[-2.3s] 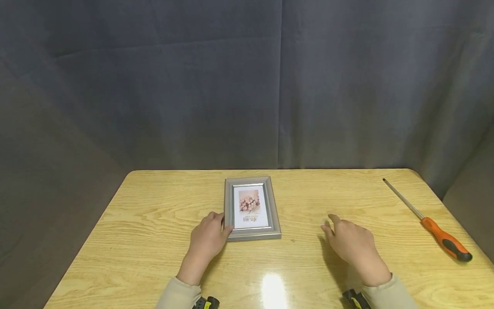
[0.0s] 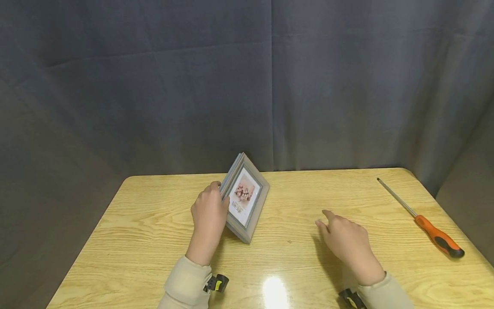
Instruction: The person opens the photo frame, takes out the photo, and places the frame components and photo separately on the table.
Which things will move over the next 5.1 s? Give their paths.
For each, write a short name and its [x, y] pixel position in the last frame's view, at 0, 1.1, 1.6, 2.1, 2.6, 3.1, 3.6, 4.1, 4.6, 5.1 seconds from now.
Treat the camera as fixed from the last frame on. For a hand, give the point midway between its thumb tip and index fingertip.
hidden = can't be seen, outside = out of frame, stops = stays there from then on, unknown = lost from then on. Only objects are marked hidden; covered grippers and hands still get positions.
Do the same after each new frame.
gray photo frame: [244, 197] [262, 190] [264, 202] [263, 206] stops
left hand: [226, 188] [256, 194] [271, 215] [269, 224] [270, 227] [263, 215] [235, 203] [233, 207] stops
right hand: [316, 213] [316, 214] [317, 214] [317, 214] [317, 214] [317, 214] [315, 215] [322, 212] [352, 206] [396, 206]

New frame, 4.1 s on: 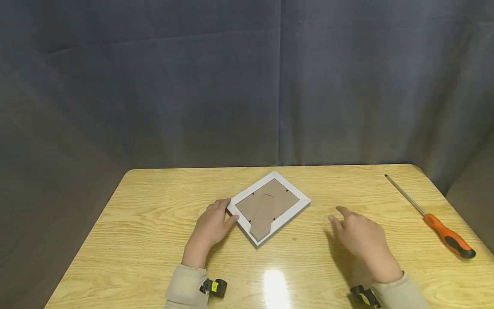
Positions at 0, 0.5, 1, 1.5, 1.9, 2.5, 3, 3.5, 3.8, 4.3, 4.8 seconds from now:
orange-handled screwdriver: [429, 219] [429, 219] [429, 219] [429, 219] [429, 219] [427, 221] [422, 219] [417, 217] [410, 212] [378, 208] [356, 208]
right hand: [329, 209] [360, 204] [405, 205] [435, 210] [435, 218] [428, 226] unknown

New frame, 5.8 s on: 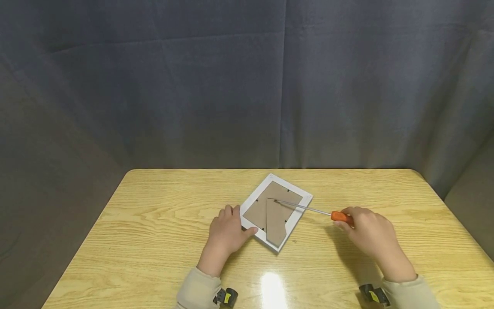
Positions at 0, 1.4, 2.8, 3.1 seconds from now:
gray photo frame: [273, 210] [287, 216] hidden hidden
left hand: [248, 213] [264, 224] unknown

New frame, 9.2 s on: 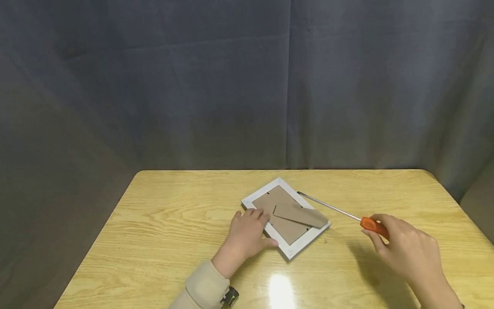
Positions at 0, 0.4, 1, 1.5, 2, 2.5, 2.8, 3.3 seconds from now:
left hand: [273, 224] [275, 230] [275, 228] [264, 217] [263, 218] [265, 221] [269, 226] unknown

